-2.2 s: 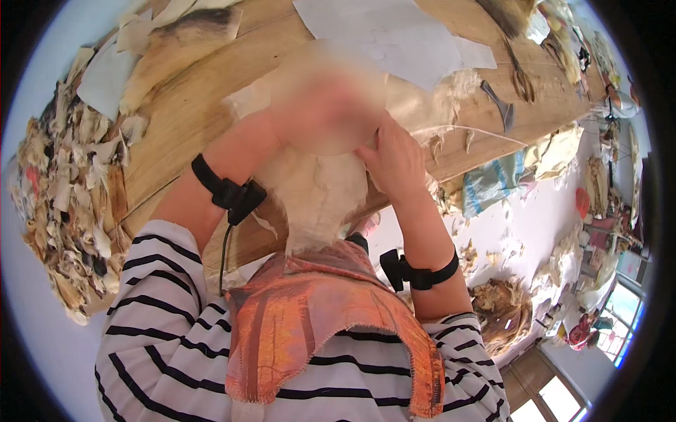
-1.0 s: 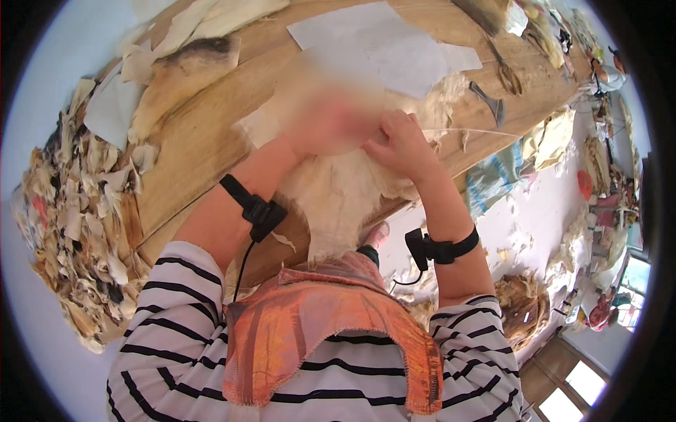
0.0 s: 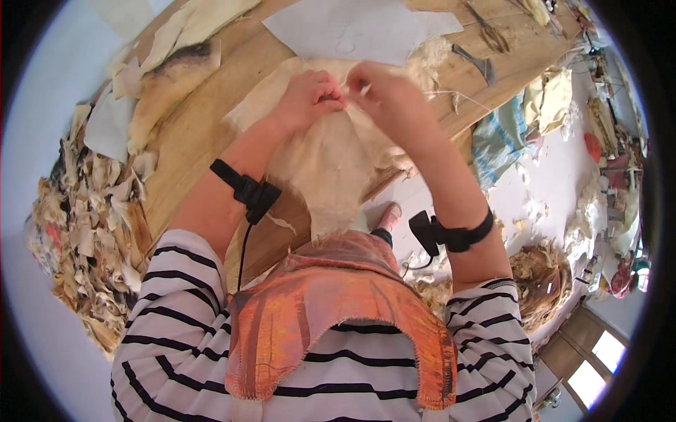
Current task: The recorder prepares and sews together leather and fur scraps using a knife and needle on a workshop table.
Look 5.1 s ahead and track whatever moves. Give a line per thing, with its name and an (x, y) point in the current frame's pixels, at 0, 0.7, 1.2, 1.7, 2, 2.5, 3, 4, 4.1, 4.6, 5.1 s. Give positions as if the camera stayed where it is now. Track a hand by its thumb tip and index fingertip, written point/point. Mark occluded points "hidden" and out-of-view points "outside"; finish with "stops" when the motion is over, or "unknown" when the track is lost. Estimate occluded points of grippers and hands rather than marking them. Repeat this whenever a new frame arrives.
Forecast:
cream stitched hide piece: (340, 142) (348, 129) (343, 129) (346, 132) (350, 127) (350, 126) (340, 133) (344, 125) (345, 125) (369, 124) (351, 128)
needle with white thread: (449, 93) (509, 144) (374, 147) (315, 234) (284, 247) (455, 114) (439, 125) (332, 276) (330, 280) (323, 276) (382, 247)
left hand: (337, 108)/(334, 104) (340, 109)/(339, 107) (340, 113)/(340, 108) (340, 112)/(342, 105) (339, 112)/(343, 105) (340, 111)/(344, 104) (339, 112)/(343, 104) (338, 112)/(343, 105) (338, 112)/(343, 105) (354, 122)/(357, 115) (351, 109)/(346, 108)

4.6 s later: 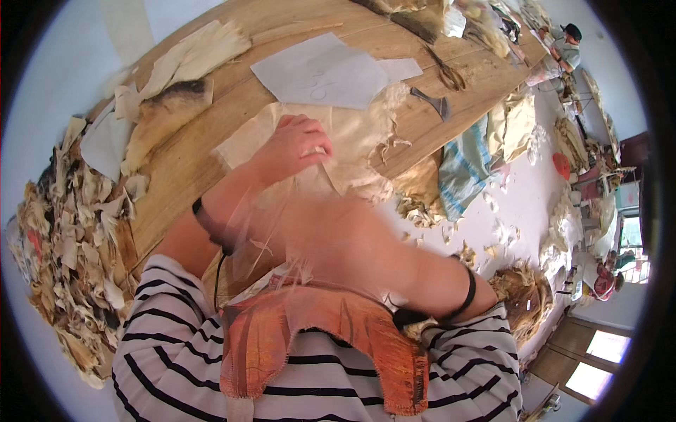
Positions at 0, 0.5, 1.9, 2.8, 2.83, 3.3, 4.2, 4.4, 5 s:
cream stitched hide piece: (336, 160) (321, 165) (318, 164) (317, 168) (317, 167) (304, 162) stops
needle with white thread: (296, 269) (345, 256) (341, 200) (440, 224) (439, 226) (450, 223) (288, 17) (221, 83) (253, 180)
left hand: (323, 159)/(325, 153) (321, 148)/(317, 147) (321, 149)/(316, 148) (300, 163)/(299, 165) (297, 164)/(296, 165) (387, 196)/(388, 194) (86, 174)/(86, 174) (135, 175)/(117, 167) (244, 191)/(233, 182)
right hand: (304, 257)/(275, 234) (359, 275)/(355, 272) (357, 205)/(341, 201) (432, 215)/(431, 234) (431, 215)/(433, 235) (447, 224)/(449, 227) outside outside (266, 178)/(263, 170)

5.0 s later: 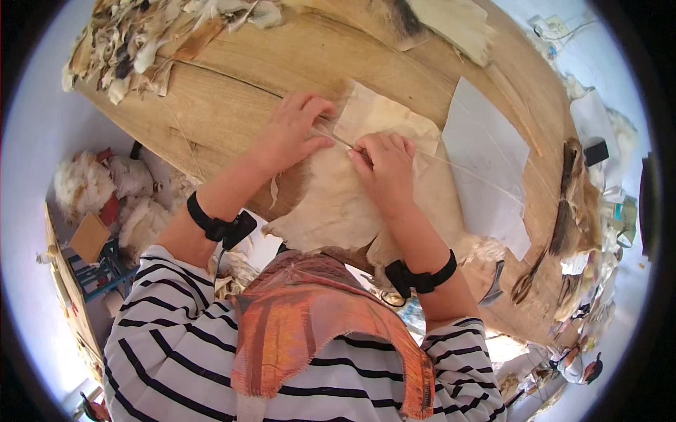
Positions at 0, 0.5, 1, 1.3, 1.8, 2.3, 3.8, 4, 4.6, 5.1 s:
needle with white thread: (343, 142) (351, 140) (356, 137) (348, 141) (448, 156) (442, 158) (412, 172) (439, 218) (346, 263) (347, 233)
left hand: (327, 138)/(331, 121) (336, 141)/(341, 134) (343, 137)/(344, 133) (340, 136)/(341, 132) (334, 131)/(338, 125) (338, 130)/(338, 122) (345, 136)/(344, 132) (344, 135)/(343, 131) (343, 136)/(356, 120) (349, 150)/(367, 138)
right hand: (352, 156)/(360, 148) (358, 152)/(362, 141) (364, 133)/(369, 128) (352, 143)/(359, 126) (343, 143)/(340, 137) (347, 140)/(350, 133) (438, 201)/(449, 182) (359, 142)/(364, 134) (351, 349)/(341, 348) (342, 269)/(341, 239)

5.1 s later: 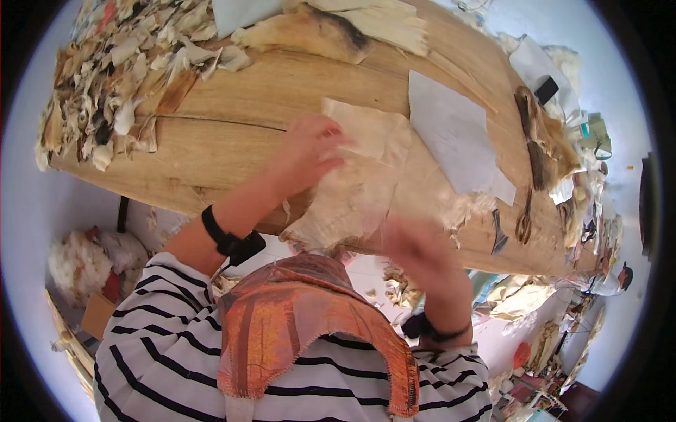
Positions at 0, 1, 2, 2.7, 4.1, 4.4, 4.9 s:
needle with white thread: (370, 211) (341, 149) (324, 175) (337, 151) (397, 257) (453, 254) (495, 316)
left hand: (340, 157)/(352, 143) (339, 152)/(340, 149) (328, 143)/(327, 142) (330, 147)/(330, 144) (385, 254)/(379, 261) (389, 260)/(389, 256) (336, 188)/(331, 188)
right hand: (375, 241)/(366, 217) (360, 156)/(363, 143) (324, 202)/(327, 203) (349, 151)/(343, 160) (409, 261)/(405, 261) (507, 298)/(515, 286) (524, 308)/(522, 306)

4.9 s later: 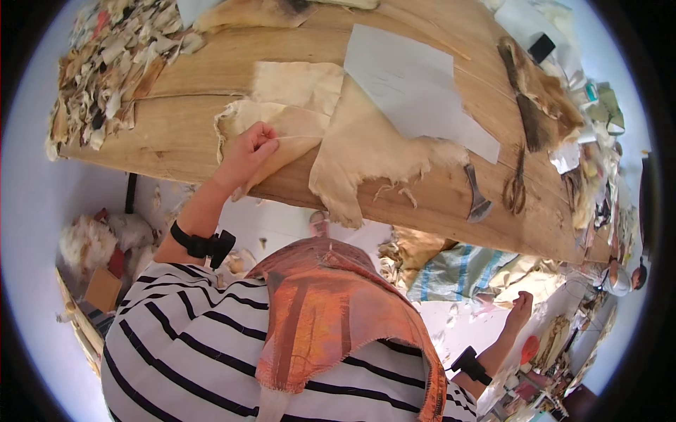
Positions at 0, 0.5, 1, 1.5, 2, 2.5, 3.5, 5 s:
cream stitched hide piece: (327, 137) (315, 139) (322, 145) (322, 139) (226, 114) stops
needle with white thread: (488, 303) (543, 243) hidden hidden hidden hidden hidden hidden
large white paper pattern: (407, 82) (407, 82) (407, 82) (400, 81) (303, 138) (307, 137) (312, 128) (312, 128)
left hand: (275, 143)/(271, 144) (276, 179)/(276, 172) (271, 177)/(268, 154) (276, 159)/(263, 132) (243, 128)/(249, 119) (261, 133)/(249, 106) (259, 156)/(256, 147) (218, 159)/(210, 152)
right hand: (523, 296)/(521, 293) (566, 215)/(565, 214) (567, 158)/(567, 156) (456, 71)/(449, 69) (322, 135)/(316, 130) (287, 128)/(275, 108) (283, 134)/(273, 99) (273, 148)/(259, 112)

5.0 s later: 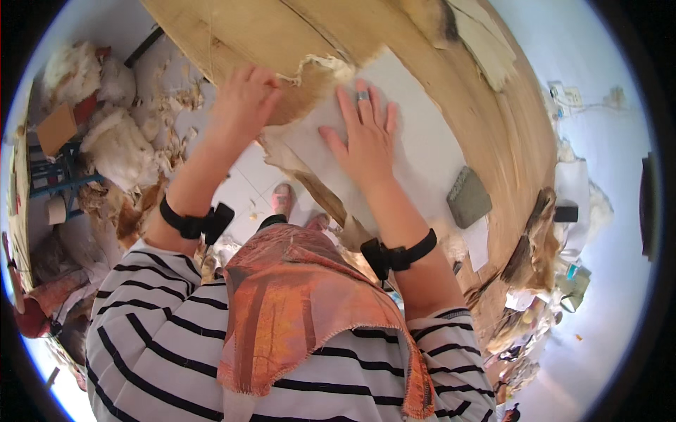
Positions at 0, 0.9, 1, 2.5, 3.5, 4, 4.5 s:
cream stitched hide piece: (306, 90) (306, 90) (306, 90) (303, 163) (318, 191) (305, 126) (303, 126)
flared metal leather knife: hidden hidden hidden (283, 120) (338, 139) (323, 138) (296, 136)
gray stone block: (468, 197) (426, 175) stops
left hand: (273, 95)/(272, 82) (372, 172)/(385, 132) (374, 173)/(387, 133) (277, 142)/(274, 137) (211, 116)/(207, 97) (286, 138)/(271, 145) (298, 131)/(282, 143)
right hand: (331, 127)/(348, 88) (421, 190)/(433, 166) (437, 198)/(452, 178) (288, 121)/(279, 118) (316, 158)/(307, 165) (326, 141)/(317, 133) (303, 141)/(303, 133)

